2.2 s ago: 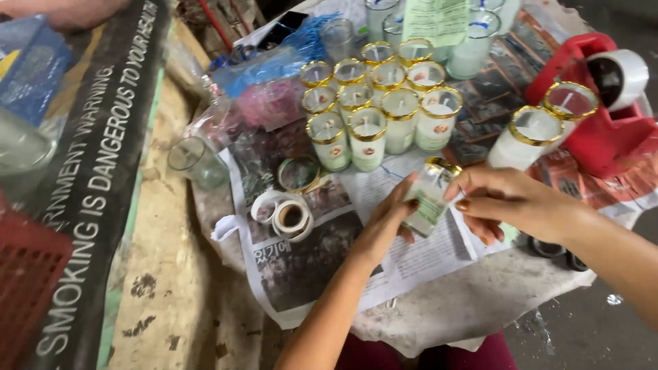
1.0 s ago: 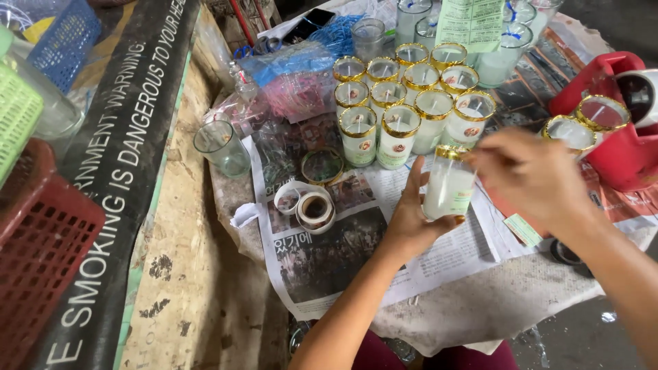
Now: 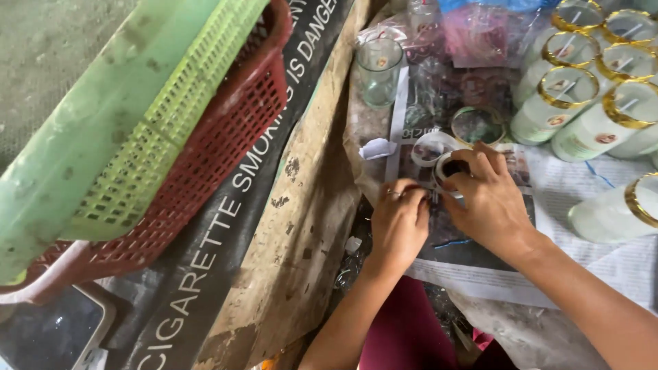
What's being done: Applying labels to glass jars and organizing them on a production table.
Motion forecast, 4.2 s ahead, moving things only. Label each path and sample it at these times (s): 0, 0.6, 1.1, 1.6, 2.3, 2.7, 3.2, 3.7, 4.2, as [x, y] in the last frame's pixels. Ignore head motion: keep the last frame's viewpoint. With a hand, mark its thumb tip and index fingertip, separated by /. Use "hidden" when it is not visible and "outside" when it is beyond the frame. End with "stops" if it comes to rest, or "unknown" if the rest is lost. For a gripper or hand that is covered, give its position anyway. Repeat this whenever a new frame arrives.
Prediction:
gold-rimmed glass candle jar: [617, 213] [617, 213] [617, 213] [617, 213] [617, 213] [617, 213] [617, 213] [594, 214] [580, 218]
white sticker roll: [453, 171] [449, 164] [453, 160] [453, 159] [452, 164] [469, 160] [479, 165] stops
small oval picture sticker: hidden hidden hidden hidden hidden hidden [521, 195] outside [619, 217]
left hand: [422, 203]/[423, 198] [425, 190]/[425, 182] [418, 183]/[421, 179] [429, 184]/[432, 179] [411, 176]/[414, 173] [425, 173]/[429, 172] [534, 223]/[531, 217] [640, 198]/[640, 183] [596, 186]/[613, 182]
right hand: [449, 193]/[452, 186] [442, 183]/[438, 180] [445, 180]/[442, 180] [444, 182]/[442, 179] [445, 182]/[443, 180] [456, 172]/[458, 168] [547, 209]/[546, 213] outside [648, 223]/[634, 232]

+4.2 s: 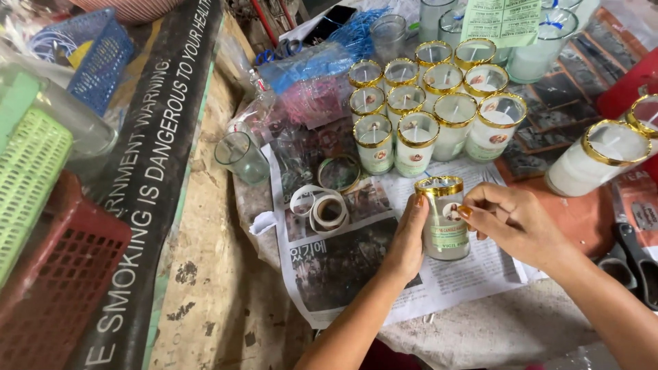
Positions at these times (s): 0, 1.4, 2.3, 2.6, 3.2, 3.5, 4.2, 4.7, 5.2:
gold-rimmed glass candle jar: [443, 217] [460, 157] stops
gold-rimmed glass candle jar: [596, 158] [596, 158] [488, 218] [485, 222] [485, 222] [485, 223] [439, 208] [448, 210] [439, 208]
small green paper label: [563, 247] [563, 247] [563, 247] [563, 247] [560, 238] [556, 228] [460, 227] [457, 229] [448, 228]
small oval picture sticker: [453, 212] hidden [459, 176] stops
left hand: [421, 197]/[442, 184] [436, 209]/[430, 184] [431, 212]/[437, 196] [435, 214]/[441, 199] [449, 236]/[449, 204] [482, 257]/[468, 197] [440, 223]/[436, 190] [450, 233]/[435, 184] [445, 238]/[417, 192]
right hand: [466, 213]/[464, 222] [447, 176]/[481, 128] [507, 234]/[505, 232] [570, 231]/[555, 228] [568, 251]/[549, 234] [550, 243]/[542, 236] [468, 230]/[479, 232] [470, 233]/[473, 236] [493, 236]/[497, 224]

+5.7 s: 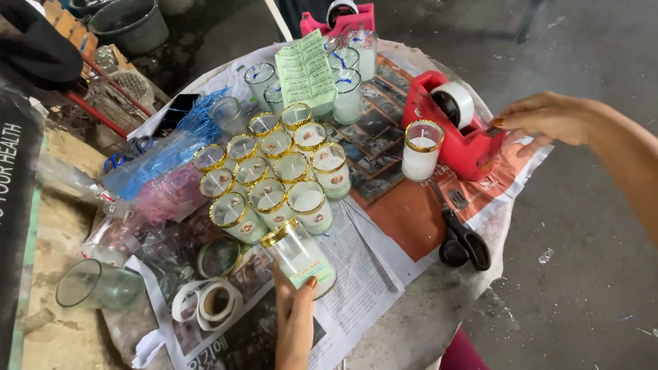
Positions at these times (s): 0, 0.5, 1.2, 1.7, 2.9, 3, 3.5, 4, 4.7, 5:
gold-rimmed glass candle jar: [299, 258] [295, 258] [312, 254] [314, 254] [318, 257] [319, 256] [327, 262] stops
small green paper label: [309, 274] [307, 273] [320, 273] [317, 274] [323, 277] [322, 277] [325, 283] [334, 290] [331, 287] [332, 282]
left hand: [312, 280]/[295, 247] [307, 277]/[282, 249] [320, 277]/[287, 233] [320, 280]/[294, 235] [325, 281]/[294, 239] [325, 282]/[293, 240] [325, 289]/[320, 253] [330, 289]/[316, 251] stops
right hand: [498, 125]/[493, 128] [509, 134]/[504, 137] [360, 263]/[378, 266] [338, 263]/[351, 255] [345, 268]/[363, 265] [342, 267]/[358, 266] [345, 278]/[353, 251] [527, 118]/[525, 115] [507, 137]/[504, 140] [507, 163]/[494, 162]

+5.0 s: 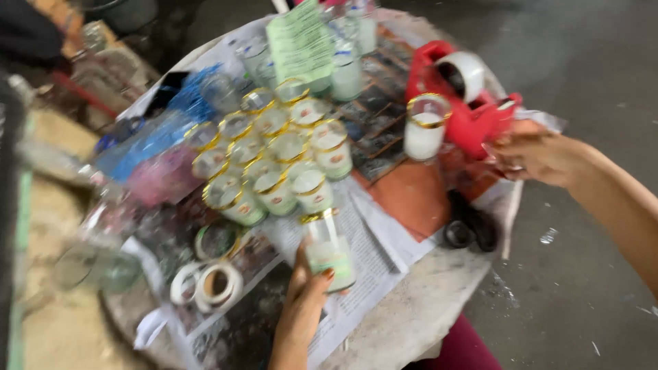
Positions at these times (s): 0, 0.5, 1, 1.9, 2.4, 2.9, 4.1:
gold-rimmed glass candle jar: [327, 250] [345, 235] [350, 235] [344, 221] [351, 228] stops
small green paper label: [330, 267] [341, 261] [345, 266] hidden hidden hidden [309, 274]
left hand: [327, 270]/[312, 232] [320, 267]/[315, 226] [324, 277]/[316, 227] [344, 293]/[295, 237] [197, 328]/[189, 310] [194, 338]/[187, 329] [215, 321]/[207, 315]
right hand: [511, 142]/[498, 142] [355, 256]/[347, 264] [344, 254]/[335, 257] [333, 276]/[327, 207] [233, 309]/[223, 303] [239, 289]/[232, 284] [231, 302]/[233, 303]

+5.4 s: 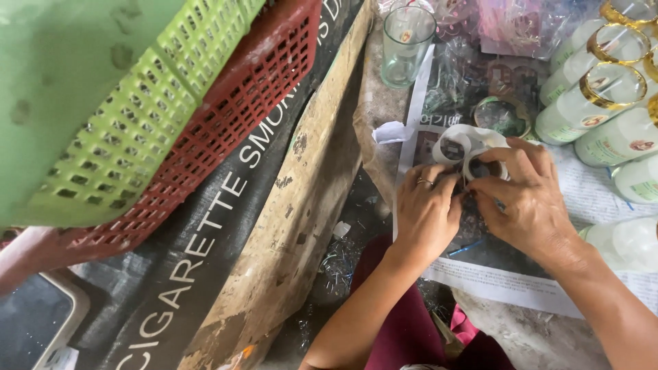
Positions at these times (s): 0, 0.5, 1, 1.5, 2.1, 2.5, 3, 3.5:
gold-rimmed glass candle jar: [623, 244] [623, 244] [623, 244] [623, 244] [623, 244] [591, 237] [576, 247] [564, 250]
white sticker roll: [485, 169] [482, 167] [481, 164] [486, 162] [526, 170] stops
small green paper label: [586, 237] [586, 237] [586, 237] [586, 237] [606, 261] [620, 277] [607, 282] [590, 286]
small oval picture sticker: hidden hidden hidden hidden [617, 268] outside outside [634, 268]
left hand: [458, 194]/[456, 178] [450, 197]/[457, 178] [454, 195]/[456, 183] [443, 177]/[441, 173] [584, 296]/[566, 270] outside outside [646, 216]/outside
right hand: [483, 186]/[472, 187] [472, 189]/[473, 185] [477, 186]/[465, 184] [481, 187]/[472, 184] [650, 285]/[626, 274] outside outside [654, 269]/outside

